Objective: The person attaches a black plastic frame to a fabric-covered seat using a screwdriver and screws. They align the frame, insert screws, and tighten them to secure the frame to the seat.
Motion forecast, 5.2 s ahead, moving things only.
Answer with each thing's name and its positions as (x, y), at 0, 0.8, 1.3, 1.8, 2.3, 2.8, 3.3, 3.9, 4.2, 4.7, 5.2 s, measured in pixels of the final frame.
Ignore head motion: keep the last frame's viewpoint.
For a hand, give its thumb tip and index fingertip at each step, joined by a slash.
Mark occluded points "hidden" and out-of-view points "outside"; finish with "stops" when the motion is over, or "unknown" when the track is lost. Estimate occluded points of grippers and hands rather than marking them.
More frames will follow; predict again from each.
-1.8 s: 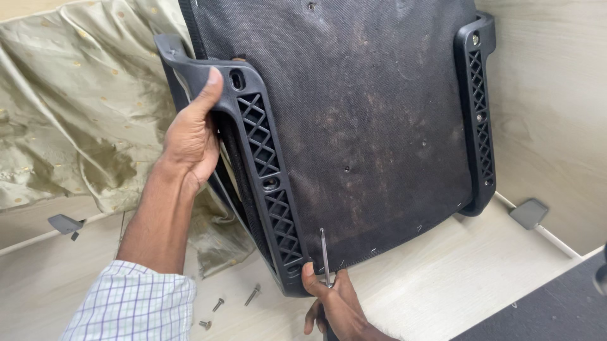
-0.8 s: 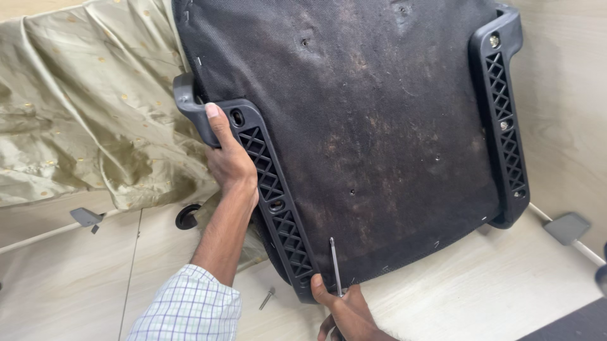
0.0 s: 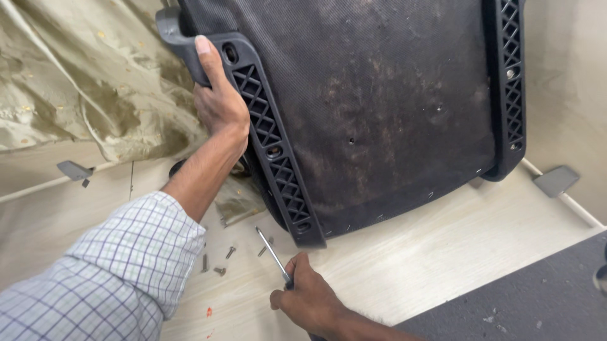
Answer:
black-handled screwdriver: (291, 284) (241, 256) (251, 234) stops
long silver screw: (266, 247) hidden hidden hidden hidden (236, 52) (233, 59) hidden hidden hidden hidden
left hand: (204, 46)/(228, 70) (209, 57)/(214, 49) (207, 45)/(210, 58) (205, 46)/(215, 60) (198, 43)/(218, 58) (206, 48)/(231, 66) (202, 55)/(240, 78) (204, 53)/(242, 80) (201, 57)/(243, 79) (209, 49)/(241, 77) (209, 49)/(242, 77)
right hand: (275, 301)/(289, 280) (255, 272)/(260, 256) (279, 267)/(271, 250) (251, 243)/(253, 225) (249, 66)/(253, 67) (238, 48)/(243, 39) (232, 61)/(237, 54) (229, 62)/(241, 61) (230, 64)/(239, 65) (229, 61)/(240, 59) (228, 55)/(250, 66)

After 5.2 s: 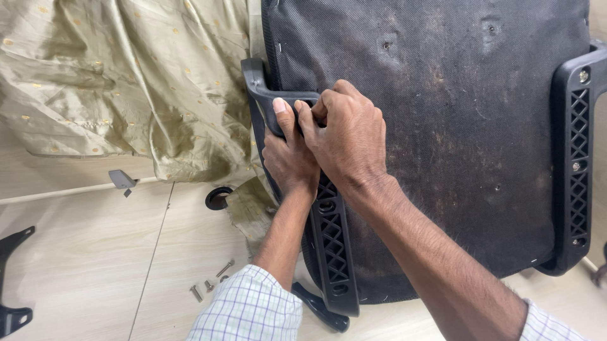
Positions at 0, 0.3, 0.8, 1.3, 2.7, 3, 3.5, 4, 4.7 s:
black plastic armrest frame: (325, 195) (323, 193) (321, 190) (322, 190) (324, 195) (325, 196) (325, 195) (318, 185) (326, 193)
black-handled screwdriver: (303, 296) (303, 296) (303, 296) (313, 296) (424, 142) (415, 145) (400, 129) (379, 132) (377, 131)
left hand: (287, 102)/(305, 125) (278, 106)/(302, 123) (280, 94)/(286, 111) (281, 95)/(294, 120) (292, 102)/(290, 116) (293, 107)/(294, 122) (294, 102)/(295, 124) (294, 102)/(290, 119) (295, 101)/(291, 121)
right hand: (301, 109)/(318, 120) (305, 105)/(321, 106) (304, 311)/(299, 282) (295, 307)/(296, 278) (407, 171)/(418, 144) (400, 170)/(411, 143) (395, 156)/(436, 105) (360, 174)/(386, 99) (364, 163)/(378, 102)

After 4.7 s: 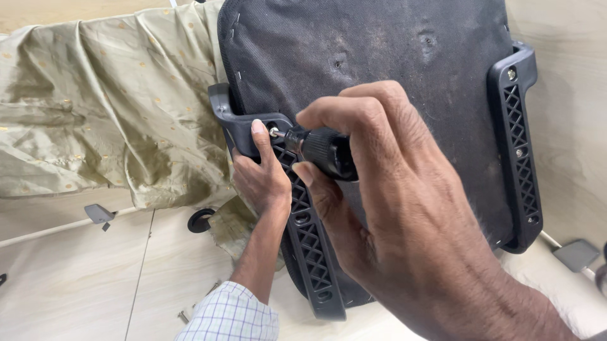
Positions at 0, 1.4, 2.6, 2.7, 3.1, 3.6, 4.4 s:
black plastic armrest frame: (300, 206) (300, 209) (301, 204) (303, 204) (299, 205) (295, 206) (292, 228)
black-handled screwdriver: (313, 147) (325, 143) (304, 141) (307, 145) (310, 133) (319, 150) (319, 177)
left hand: (259, 123)/(260, 140) (260, 126)/(263, 147) (259, 120)/(265, 145) (260, 120)/(265, 146) (255, 120)/(262, 147) (250, 118)/(266, 137) (249, 113)/(286, 148)
right hand: (313, 174)/(314, 122) (333, 165)/(351, 120) (303, 159)/(306, 106) (287, 157)/(304, 104) (315, 156)/(327, 102) (320, 166)/(321, 127) (290, 179)/(309, 148)

